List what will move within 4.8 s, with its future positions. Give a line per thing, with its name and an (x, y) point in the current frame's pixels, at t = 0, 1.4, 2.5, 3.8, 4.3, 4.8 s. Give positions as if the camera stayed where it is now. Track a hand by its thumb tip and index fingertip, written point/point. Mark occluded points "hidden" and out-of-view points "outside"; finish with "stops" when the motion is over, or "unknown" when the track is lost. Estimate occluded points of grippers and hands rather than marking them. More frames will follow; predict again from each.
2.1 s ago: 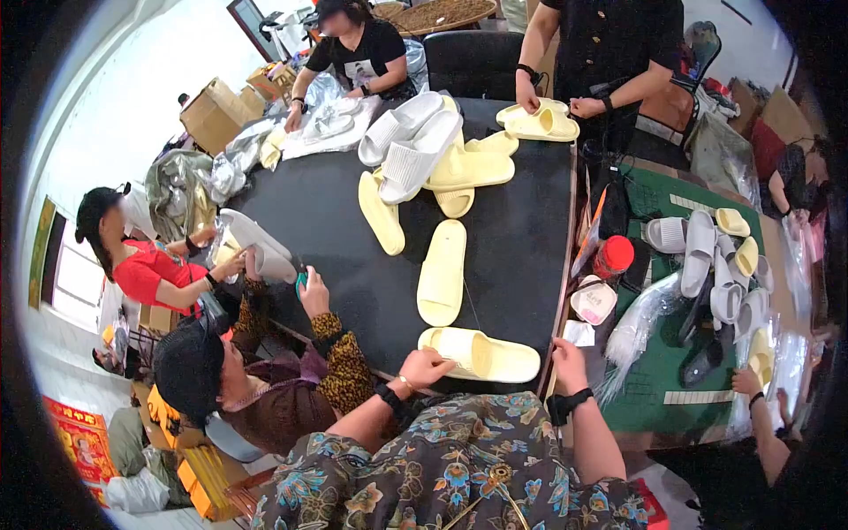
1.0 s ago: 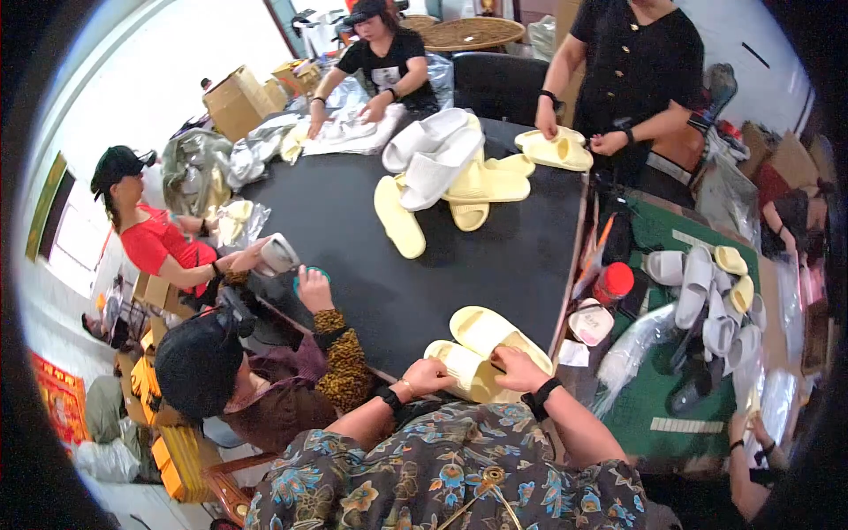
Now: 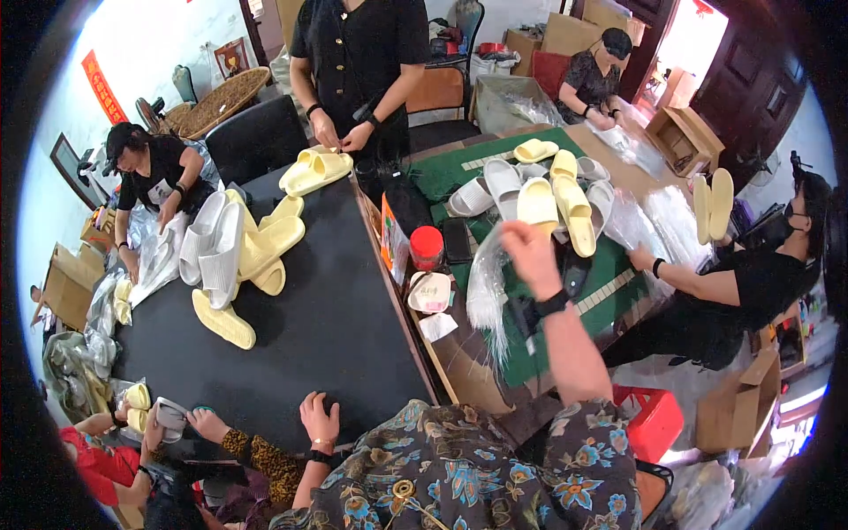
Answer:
yellow slipper: (537, 208) (523, 237) stops
yellow slipper: (574, 215) (556, 237) stops
light grey slipper: (223, 254) (223, 254) (223, 254) (248, 319) (268, 429) (294, 413)
light grey slipper: (199, 236) (199, 236) (199, 236) (198, 307) (259, 402) (290, 390)
yellow slipper: (223, 319) (223, 319) (248, 343) (318, 386) stops
left hand: (333, 406)/(322, 397) (324, 388)/(312, 380) (287, 357)/(281, 351) (265, 346)/(263, 342) (315, 408)/(313, 397) (331, 397)/(331, 389)
right hand: (504, 239)/(502, 228) outside outside outside/(244, 526) (317, 321)/(309, 310) (393, 377)/(390, 348)

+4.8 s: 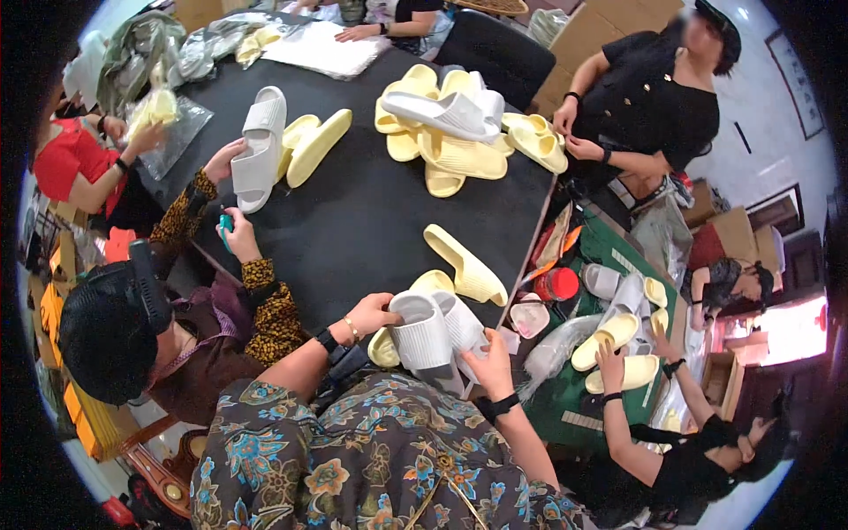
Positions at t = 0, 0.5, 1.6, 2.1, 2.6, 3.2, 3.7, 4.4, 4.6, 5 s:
light grey slipper: (424, 342) (473, 356) (528, 353) (611, 357) (611, 357) (611, 357) (611, 357) hidden hidden hidden
light grey slipper: (461, 330) (515, 339) (549, 338) (639, 356) (639, 356) (639, 356) (639, 356) hidden hidden hidden
yellow slipper: (413, 307) (413, 307) (413, 307) (415, 318) (417, 315) (431, 288) (430, 311) (428, 303) stops
yellow slipper: (465, 265) (465, 265) (465, 265) (465, 265) (466, 280) (451, 352) (440, 352) (464, 348) (455, 328) (411, 270)
left hand: (401, 321)/(403, 312) (416, 329)/(422, 319) (400, 302)/(400, 311) (399, 325)/(387, 314) (389, 307)/(386, 304) (395, 278)/(400, 269) (406, 303)/(407, 290) (431, 371)/(434, 350) (434, 333)/(432, 325) (395, 253)/(391, 249)
right hand: (463, 353)/(481, 330) (434, 393)/(458, 345) (504, 380)/(510, 371) (534, 350)/(551, 336) (508, 292)/(509, 287) (489, 341)/(487, 338) (474, 339)/(488, 331) (490, 329)/(496, 317) (508, 314)/(510, 302) (471, 338)/(480, 329)

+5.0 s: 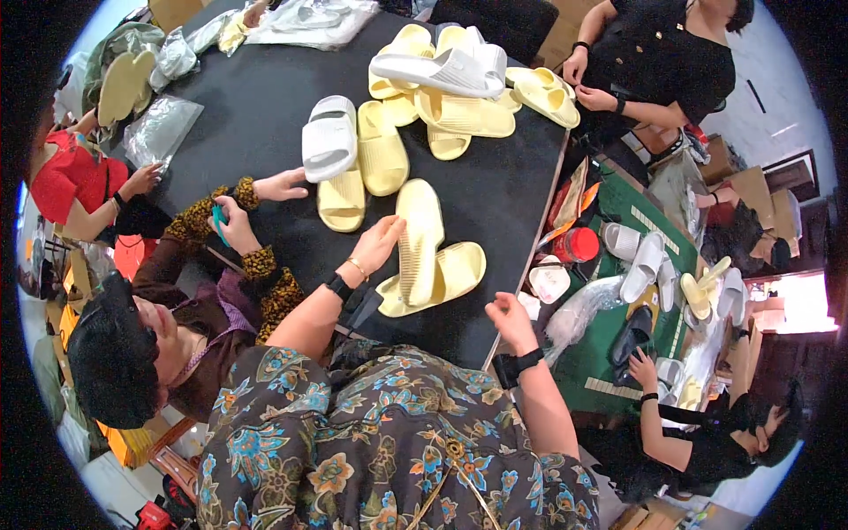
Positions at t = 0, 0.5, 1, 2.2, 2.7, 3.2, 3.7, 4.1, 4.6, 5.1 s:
yellow slipper: (441, 277) (446, 281) (451, 284) (352, 212) (352, 212) (353, 213) (437, 248) (587, 337) (656, 326) (656, 326)
yellow slipper: (419, 241) (436, 252) (440, 252) (385, 153) (385, 153) (385, 153) (465, 277) (597, 300) (680, 340) (680, 340)
light grey slipper: (327, 150) (327, 150) (343, 158) (433, 303) (427, 295) (435, 280) stops
light grey slipper: (333, 118) (333, 118) (336, 116) (516, 295) (504, 302) (483, 300) stops
left hand: (401, 224)/(397, 220) (410, 265)/(414, 242) (338, 179)/(332, 180) (405, 292)/(423, 278) (432, 257)/(449, 240) (358, 209)/(342, 181) (438, 265)/(441, 222) (434, 275)/(445, 237) (429, 301)/(436, 280) (421, 315)/(428, 293)
right hand: (488, 307)/(497, 296) (468, 298)/(491, 276) (451, 284)/(477, 260) (538, 299)/(534, 289) (546, 281)/(555, 266) (498, 315)/(507, 291) (483, 294)/(491, 259) (647, 362)/(642, 348) (576, 353)/(575, 350) (523, 343)/(526, 342)

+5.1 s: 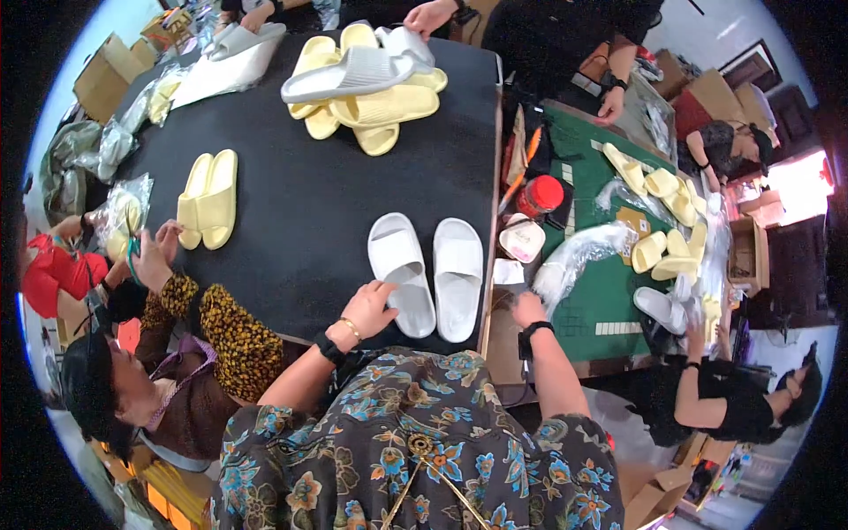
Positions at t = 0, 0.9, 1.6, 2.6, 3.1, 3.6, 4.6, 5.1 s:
thin plastic tie: hidden (434, 296) (428, 324) (431, 285) (424, 262) (426, 243) (436, 239) (436, 238)
left hand: (395, 310)/(395, 287) (411, 283)/(414, 286) (398, 322)/(395, 330) (408, 294)/(397, 271) (371, 236)/(363, 238) (371, 230)/(364, 233) (422, 243)/(420, 242) (423, 244)/(422, 242)
right hand: (516, 307)/(519, 304) (459, 318)/(455, 312) (455, 340)/(450, 330) (454, 292)/(452, 280) (460, 300)/(456, 288) (475, 237)/(477, 227) (444, 237)/(445, 226) (447, 235)/(446, 224)

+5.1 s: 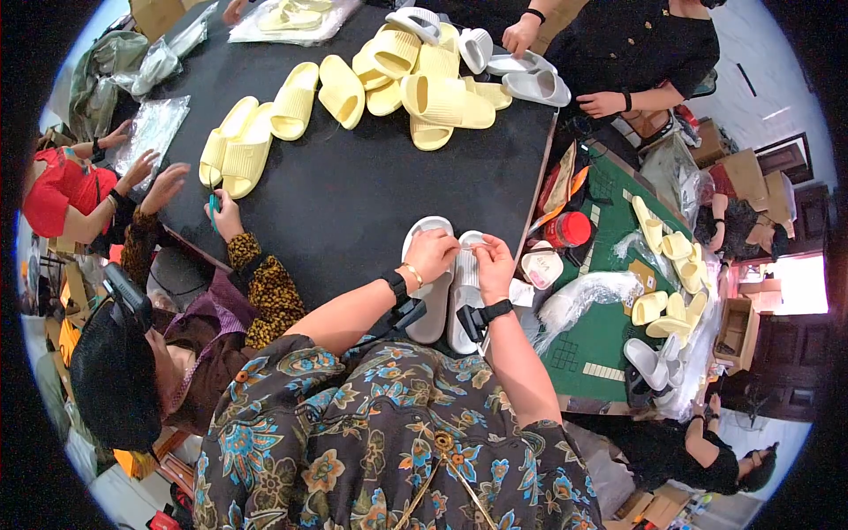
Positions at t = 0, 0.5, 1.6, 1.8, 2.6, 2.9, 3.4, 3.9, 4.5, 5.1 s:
light grey slipper: (427, 285) (427, 285) (427, 285) (427, 285) (427, 285) (514, 320) (647, 328) stops
light grey slipper: (466, 291) (466, 291) (466, 291) (466, 291) (493, 307) (577, 327) (652, 364) stops
yellow slipper: (342, 90) (342, 90) (342, 90) (342, 90) (342, 90) (342, 90) (332, 106) (422, 294) (474, 335) (427, 286)
yellow slipper: (294, 99) (294, 99) (294, 99) (294, 99) (294, 99) (294, 99) (294, 99) (428, 232) (470, 282) (494, 288)
left hand: (455, 250)/(454, 248) (454, 251)/(455, 250) (460, 258)/(459, 257) (460, 258)/(461, 256) (364, 149)/(360, 133) (314, 140)/(318, 134) (308, 150)/(312, 156) (361, 269)/(350, 271) (429, 284)/(421, 277) (399, 236)/(411, 238)
right hand: (479, 247)/(481, 237) (474, 249)/(476, 239) (469, 253)/(471, 240) (468, 254)/(470, 241) (513, 313)/(517, 293) (601, 337)/(608, 320) (601, 341)/(609, 336) (513, 275)/(509, 270) (473, 297)/(488, 283) (493, 328)/(498, 335)

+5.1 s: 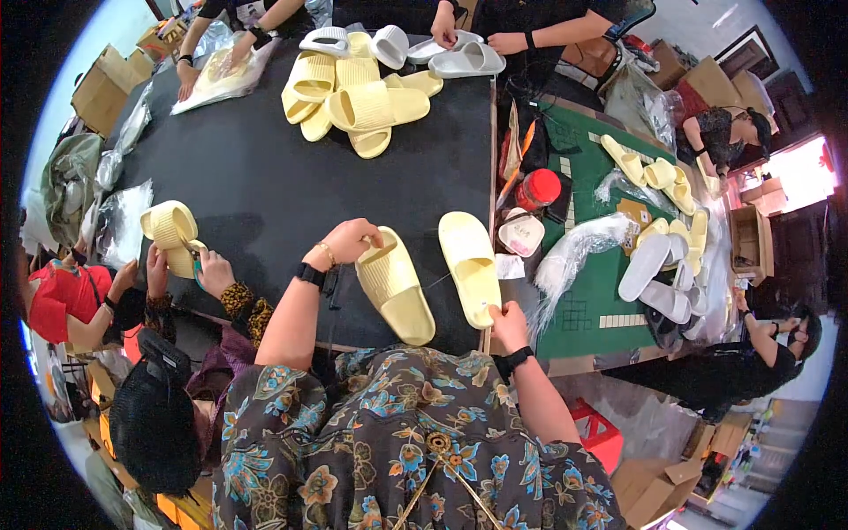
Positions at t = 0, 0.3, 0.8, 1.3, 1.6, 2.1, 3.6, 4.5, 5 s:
yellow slipper: (470, 268) (450, 272) stops
thin plastic tie: hidden hidden hidden hidden (472, 296) (441, 306) (429, 287) (432, 286) (427, 267)
left hand: (367, 245)/(379, 243) (400, 243)/(406, 224) (399, 279)/(398, 243) (393, 267)/(394, 245) (427, 293)/(429, 284) (420, 276)/(426, 286) (411, 310)/(411, 296) (421, 296)/(413, 294) (405, 262)/(402, 260)
right hand: (490, 308)/(498, 313) (468, 318)/(478, 324) (525, 324)/(525, 324) (507, 325)/(511, 323) (486, 320)/(485, 307) (464, 326)/(458, 310) (454, 292)/(451, 281) (457, 297)/(450, 282) (455, 289)/(454, 271)

